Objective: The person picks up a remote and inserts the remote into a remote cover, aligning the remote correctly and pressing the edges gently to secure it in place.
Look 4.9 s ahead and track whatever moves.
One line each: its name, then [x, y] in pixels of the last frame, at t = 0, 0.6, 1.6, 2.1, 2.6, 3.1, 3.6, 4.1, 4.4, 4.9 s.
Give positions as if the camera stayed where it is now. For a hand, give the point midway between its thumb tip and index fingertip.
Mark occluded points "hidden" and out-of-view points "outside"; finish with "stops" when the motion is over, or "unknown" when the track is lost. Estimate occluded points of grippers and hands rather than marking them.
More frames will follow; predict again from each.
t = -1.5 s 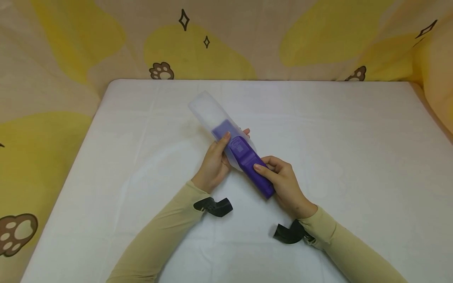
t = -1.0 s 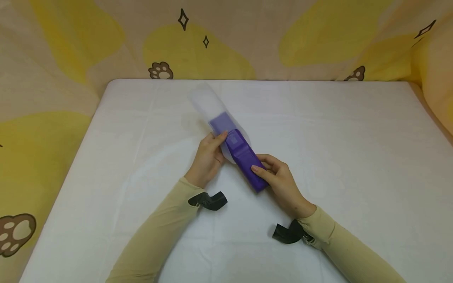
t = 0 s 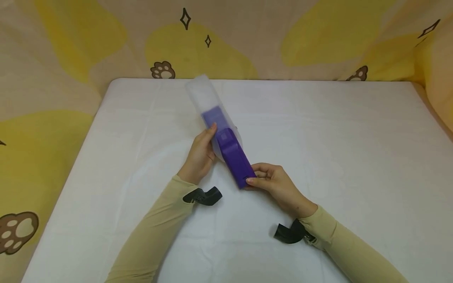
translucent silicone remote cover: [213, 118] [218, 120] [224, 124] [227, 126] [227, 126] [221, 130] [222, 133] stops
left hand: [215, 126] [220, 128] [225, 130] [228, 134] [228, 134] [223, 129] [224, 128] stops

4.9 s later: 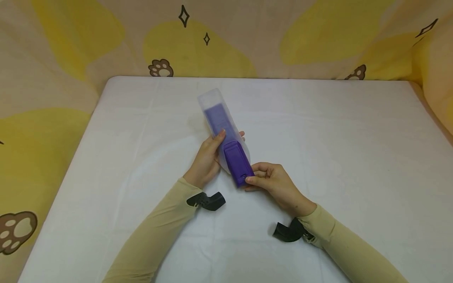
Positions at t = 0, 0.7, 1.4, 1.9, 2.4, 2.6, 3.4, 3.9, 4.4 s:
left hand: [226, 129] [228, 130] [231, 132] stops

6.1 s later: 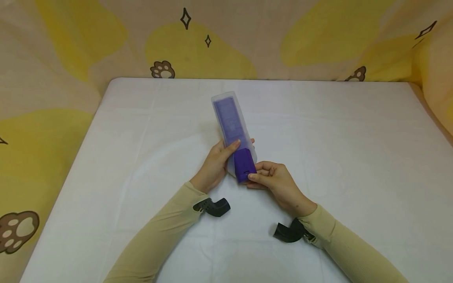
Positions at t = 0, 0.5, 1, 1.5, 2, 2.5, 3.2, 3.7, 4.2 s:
translucent silicone remote cover: [234, 134] [235, 135] [235, 135] [235, 135] [235, 135] [236, 136] [236, 136] [238, 140] [241, 143]

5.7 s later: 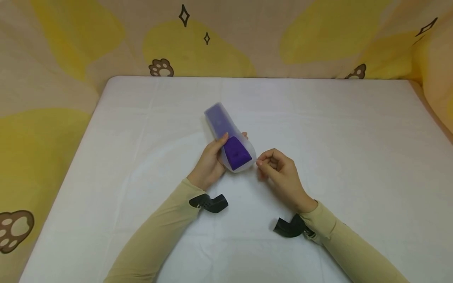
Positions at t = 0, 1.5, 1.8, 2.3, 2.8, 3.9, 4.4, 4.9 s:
purple-backed remote control: [229, 138] [235, 142] [235, 141] [236, 141] [251, 147] [261, 145] [271, 140] [270, 138]
translucent silicone remote cover: [229, 138] [235, 143] [235, 143] [236, 143] [251, 148] [261, 145] [271, 140] [270, 138]
left hand: [230, 132] [238, 141] [238, 142] [240, 144] [251, 156] [256, 162] [258, 174] [257, 173]
right hand: [255, 164] [256, 168] [256, 171] [256, 166] [255, 160] [262, 154] [269, 147] [266, 148]

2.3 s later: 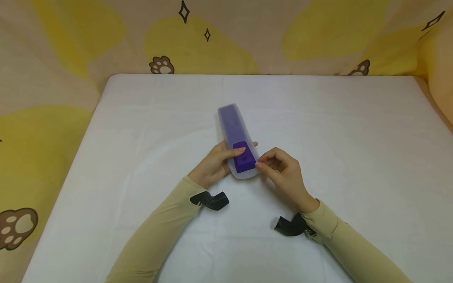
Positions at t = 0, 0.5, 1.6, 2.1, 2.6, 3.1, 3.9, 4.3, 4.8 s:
purple-backed remote control: [237, 139] [251, 146] [262, 143] [272, 137] [271, 135] stops
translucent silicone remote cover: [237, 141] [251, 146] [262, 143] [272, 138] [271, 136] [272, 137] [272, 140] [271, 138] [273, 135]
left hand: [241, 142] [252, 154] [257, 161] [259, 172] [258, 172] [255, 174] [251, 178] [251, 177] [248, 175]
right hand: [256, 164] [256, 158] [263, 152] [270, 145] stops

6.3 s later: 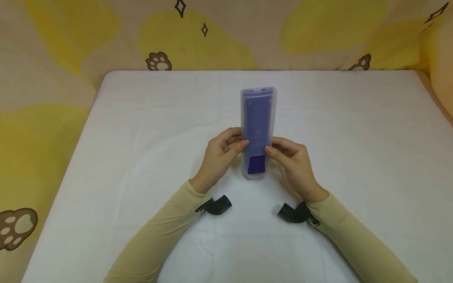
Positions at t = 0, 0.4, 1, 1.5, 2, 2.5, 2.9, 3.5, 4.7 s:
purple-backed remote control: [258, 133] [258, 120] [260, 112] [255, 120] [261, 117] [260, 119] [256, 123] [246, 129] [242, 128]
translucent silicone remote cover: [258, 133] [258, 119] [260, 111] [255, 119] [261, 116] [260, 117] [255, 121] [245, 129] [242, 128]
left hand: [245, 137] [244, 125] [247, 114] [245, 119] [245, 121] [248, 126] [249, 127] [250, 127] [243, 121]
right hand: [261, 144] [262, 131] [264, 121] [263, 127] [267, 122] [266, 123] [260, 129] [249, 141] [251, 140]

